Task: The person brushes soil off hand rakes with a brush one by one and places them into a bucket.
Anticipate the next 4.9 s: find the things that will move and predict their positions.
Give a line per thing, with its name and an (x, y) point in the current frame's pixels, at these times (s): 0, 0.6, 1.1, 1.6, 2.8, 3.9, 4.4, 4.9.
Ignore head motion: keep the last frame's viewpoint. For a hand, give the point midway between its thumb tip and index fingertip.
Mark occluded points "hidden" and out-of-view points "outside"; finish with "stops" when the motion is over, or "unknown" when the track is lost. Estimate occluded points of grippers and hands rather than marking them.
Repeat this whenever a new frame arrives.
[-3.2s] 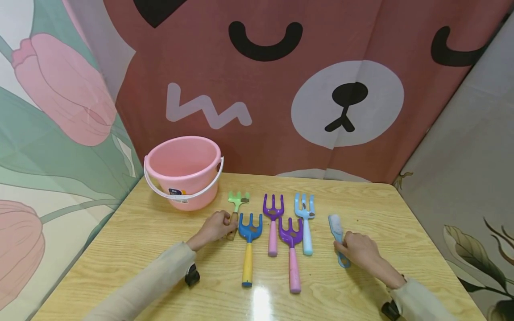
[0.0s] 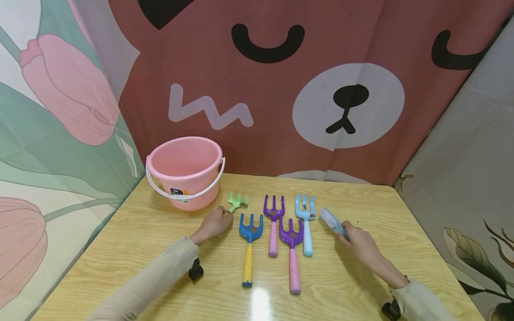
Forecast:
light blue brush: (341, 230) (339, 225) (338, 223) (335, 221) (331, 217) (309, 218) (300, 216) (288, 213)
right hand: (342, 231) (340, 225) (342, 230) (338, 222) (332, 216) (306, 215) (299, 213) (289, 212)

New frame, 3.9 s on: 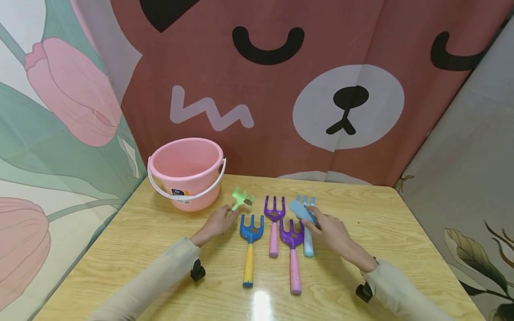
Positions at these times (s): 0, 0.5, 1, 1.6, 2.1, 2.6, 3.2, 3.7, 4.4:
light blue brush: (309, 218) (300, 216) (289, 214) (274, 213) (269, 211) (274, 212) stops
left hand: (239, 214) (240, 214) (241, 214) (244, 215) (247, 215) stops
right hand: (306, 215) (299, 214) (289, 212) (275, 213) (269, 211) (276, 212) stops

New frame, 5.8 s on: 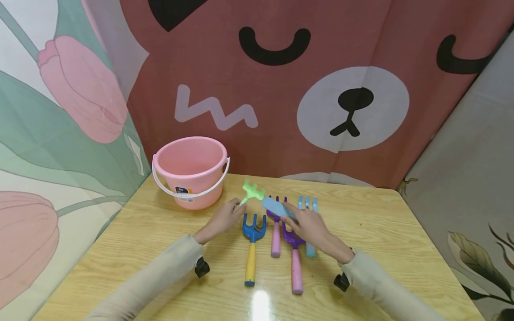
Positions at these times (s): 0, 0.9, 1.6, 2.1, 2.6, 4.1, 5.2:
right hand: (283, 211) (282, 211) (285, 213) (290, 216) (293, 218) (291, 218) (289, 213)

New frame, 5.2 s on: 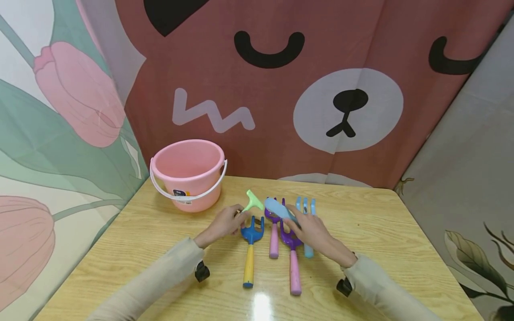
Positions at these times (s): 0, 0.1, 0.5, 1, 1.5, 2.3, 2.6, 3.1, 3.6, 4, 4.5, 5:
green hand rake with wooden handle: (245, 210) (246, 210) (249, 215) (249, 213) (249, 214) (250, 215) (249, 215) (248, 212) (244, 209) (243, 203) (240, 192) (236, 184)
light blue brush: (286, 214) (285, 212) (274, 207) (283, 203) (273, 206) (277, 204) (274, 210) (285, 207) (287, 210) stops
left hand: (250, 216) (252, 216) (256, 221) (254, 222) (255, 220) (255, 222) (255, 222) (254, 219) (249, 217) (246, 213) (242, 200) (238, 191)
right hand: (287, 214) (285, 210) (274, 204) (284, 201) (274, 204) (277, 202) (276, 208) (286, 205) (287, 210) stops

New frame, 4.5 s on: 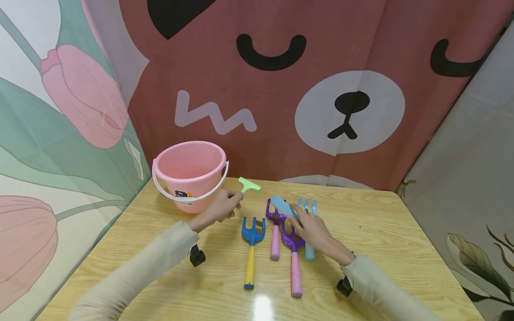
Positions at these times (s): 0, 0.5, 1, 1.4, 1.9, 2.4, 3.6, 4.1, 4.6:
green hand rake with wooden handle: (242, 193) (238, 185) (235, 180) (230, 174) (218, 161) (200, 156) (199, 169) stops
left hand: (244, 201) (240, 192) (241, 187) (236, 177) (224, 162) (208, 157) (206, 168) unknown

